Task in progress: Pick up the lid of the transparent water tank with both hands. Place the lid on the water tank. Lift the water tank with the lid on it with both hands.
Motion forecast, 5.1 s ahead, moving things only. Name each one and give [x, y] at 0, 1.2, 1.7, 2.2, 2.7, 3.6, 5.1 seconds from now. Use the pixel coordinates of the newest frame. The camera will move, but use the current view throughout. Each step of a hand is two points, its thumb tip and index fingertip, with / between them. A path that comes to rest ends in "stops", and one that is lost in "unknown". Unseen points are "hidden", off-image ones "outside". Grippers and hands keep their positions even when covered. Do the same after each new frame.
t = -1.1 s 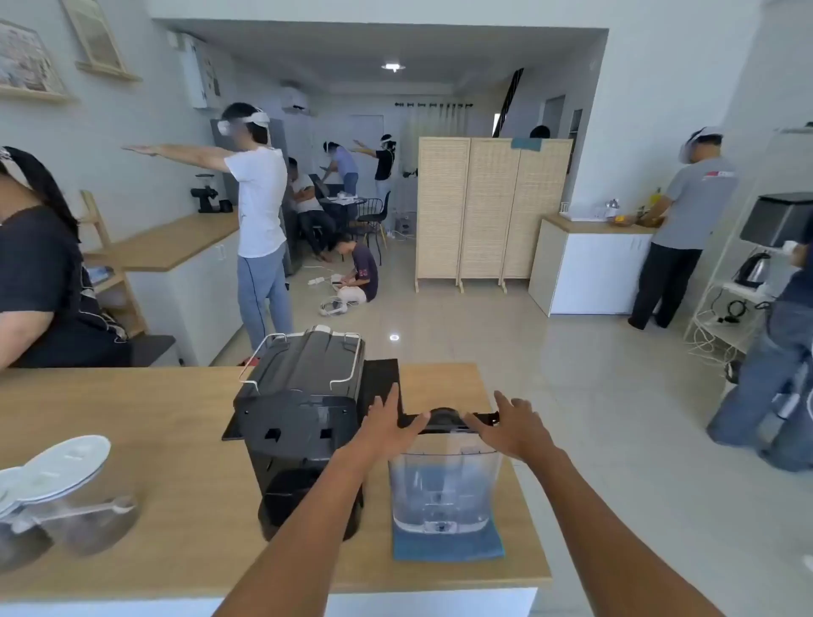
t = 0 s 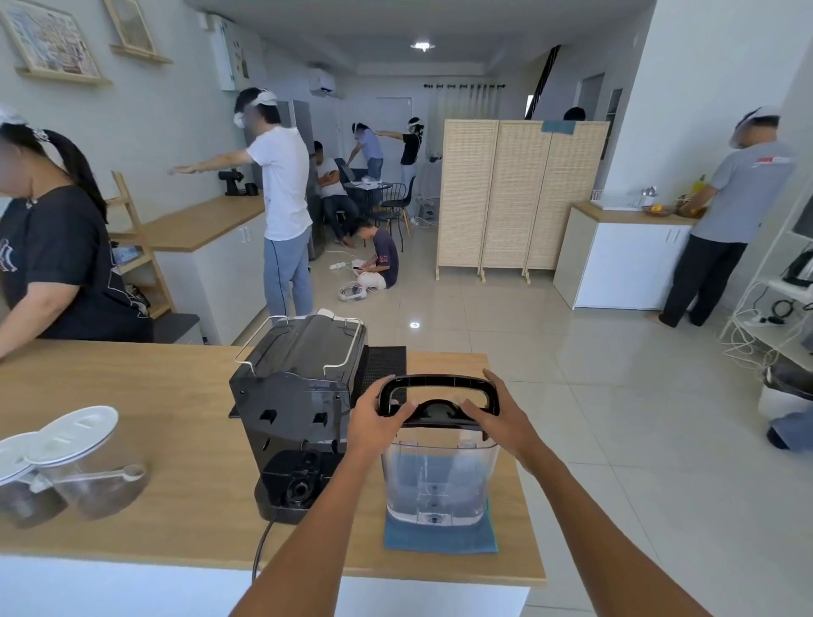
black water tank lid: [438, 398] [438, 404] [440, 422] [440, 425] [409, 419] [266, 400] [278, 396]
transparent water tank: [437, 476] [437, 476] [437, 476] [435, 483] [410, 476] [276, 460] [285, 459]
left hand: [419, 399]/[398, 382] [412, 379]/[394, 368] [430, 429]/[401, 384] [426, 463]/[407, 398] [382, 459]/[370, 396] [263, 429]/[230, 363] [269, 438]/[242, 370]
right hand: [458, 396]/[483, 370] [471, 386]/[475, 366] [460, 434]/[488, 389] [454, 458]/[482, 393] [427, 455]/[459, 384] [274, 431]/[329, 370] [284, 435]/[331, 378]

